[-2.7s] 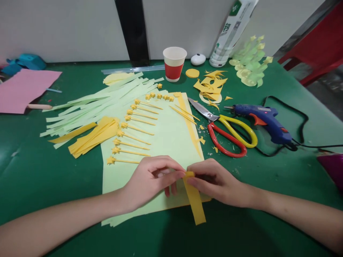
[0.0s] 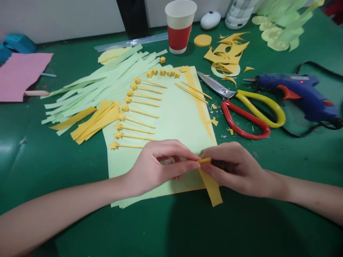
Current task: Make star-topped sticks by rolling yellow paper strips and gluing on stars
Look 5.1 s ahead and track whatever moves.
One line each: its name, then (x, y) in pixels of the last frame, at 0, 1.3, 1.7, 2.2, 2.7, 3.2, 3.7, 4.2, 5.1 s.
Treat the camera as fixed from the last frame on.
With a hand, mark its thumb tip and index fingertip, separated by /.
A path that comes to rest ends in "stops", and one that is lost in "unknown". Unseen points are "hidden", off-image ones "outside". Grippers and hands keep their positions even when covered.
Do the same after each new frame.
yellow paper strip: (210, 181) (208, 185) (204, 184) (200, 189) (202, 196) (192, 200) (190, 208) (183, 186) (181, 189)
left hand: (199, 166)/(203, 167) (195, 163)/(203, 165) (193, 155)/(197, 163) (196, 161)/(194, 167) (201, 172)/(193, 173) (204, 174)/(198, 179) (204, 188)/(191, 189) (209, 171)/(202, 174) (205, 174)/(199, 181)
right hand: (198, 165)/(222, 176) (197, 165)/(217, 177) (197, 167)/(224, 177) (199, 165)/(202, 173) (205, 169)/(202, 173) (208, 175)/(207, 183) (211, 186)/(209, 190) (212, 167)/(211, 176) (205, 173)/(203, 177)

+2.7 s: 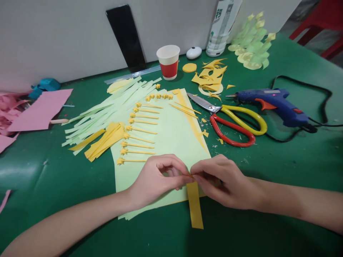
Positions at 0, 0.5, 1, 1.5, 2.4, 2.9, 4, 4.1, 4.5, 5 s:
yellow paper strip: (195, 201) (187, 205) (185, 212) (179, 193) (179, 196) (178, 201) (184, 210) stops
small yellow paper star: (158, 86) (158, 86) (158, 86) (158, 86) (158, 86) (158, 86) (156, 87) (156, 87) (155, 77) (168, 105)
left hand: (194, 180)/(187, 181) (196, 182)/(192, 186) (198, 195)/(186, 196) (200, 178)/(196, 182) (197, 182)/(194, 189) (201, 191)/(192, 194) (204, 198)/(206, 203) stops
right hand: (197, 177)/(194, 181) (199, 182)/(199, 190) (201, 191)/(201, 195) (201, 174)/(202, 183) (197, 181)/(197, 185) (198, 184)/(200, 188) (150, 87)/(152, 82) (151, 87)/(152, 83) (153, 78)/(150, 84) (164, 108)/(152, 103)

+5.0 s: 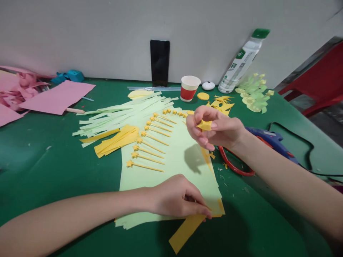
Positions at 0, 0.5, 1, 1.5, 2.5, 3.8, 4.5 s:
yellow paper strip: (190, 227) (190, 227) (190, 226) (190, 227) (194, 224) (203, 220) (208, 222)
small yellow paper star: (204, 126) (194, 119) (182, 102) (182, 104) (183, 109) stops
left hand: (213, 217)/(210, 223) (213, 217)/(210, 224) (211, 216)/(211, 222) (211, 215)/(211, 223) (216, 214)/(216, 220) (223, 201)/(212, 202) (215, 196)/(216, 210)
right hand: (203, 127)/(187, 120) (196, 123)/(196, 115) (181, 105)/(182, 104) (179, 106)/(181, 105) (212, 200)/(225, 210) (210, 188)/(216, 198) (214, 184)/(213, 191)

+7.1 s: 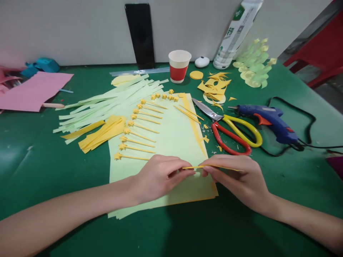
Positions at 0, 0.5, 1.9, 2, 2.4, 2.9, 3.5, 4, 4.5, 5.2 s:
yellow paper strip: (209, 167) (215, 166) (199, 169) (199, 170) (198, 168) stops
left hand: (194, 172)/(193, 174) (191, 168)/(189, 183) (195, 173)/(195, 182) (193, 172)/(192, 184) (193, 166)/(190, 185) (194, 171)/(191, 185) (194, 169)/(196, 178) (193, 166)/(193, 180) (191, 156)/(190, 179) (193, 169)/(190, 181)
right hand: (207, 169)/(200, 176) (208, 167)/(202, 168) (199, 175)/(198, 179) (199, 176)/(198, 179) (202, 173)/(199, 175) (201, 176)/(200, 177) (198, 178)/(196, 175) (199, 173)/(194, 178) (206, 168)/(201, 179) (203, 171)/(202, 176)

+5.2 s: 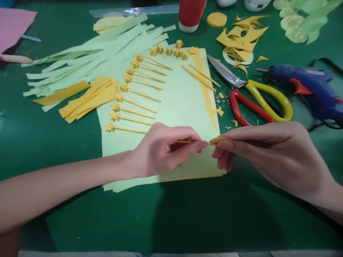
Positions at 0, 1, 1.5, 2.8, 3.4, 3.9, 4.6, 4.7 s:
yellow paper strip: (210, 143) (212, 146) (216, 134) (224, 143) (237, 137) (240, 138) (245, 146) (242, 147)
left hand: (204, 144)/(199, 158) (208, 142)/(191, 164) (204, 134)/(193, 158) (201, 131)/(189, 166) (213, 137)/(209, 154) (212, 142)/(219, 156) (219, 155)/(220, 162) (217, 153)/(221, 161)
right hand: (220, 146)/(217, 152) (219, 147)/(214, 155) (232, 136)/(231, 132) (250, 147)/(250, 141) (271, 141)/(268, 142) (292, 149)/(269, 141) (294, 154)/(269, 146) (278, 151)/(268, 146)

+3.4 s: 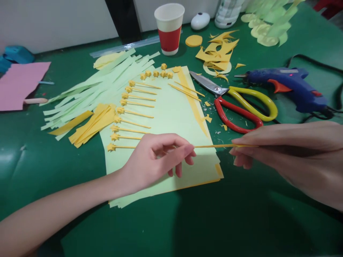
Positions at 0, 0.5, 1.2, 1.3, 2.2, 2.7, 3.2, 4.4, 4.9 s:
yellow paper strip: (214, 146) (216, 146) (221, 153) (219, 154) (219, 151) (212, 170) (213, 168) (204, 166) (208, 170)
left hand: (195, 148)/(194, 163) (194, 153)/(200, 164) (201, 164)/(203, 170) (200, 162)/(203, 169) (192, 146)/(189, 175) (199, 173)/(206, 171) (185, 176)/(205, 167) (196, 171)/(189, 176) (197, 172)/(199, 170)
right hand: (244, 146)/(239, 147) (257, 152)/(242, 146) (258, 157)/(242, 150) (248, 155)/(241, 151) unknown

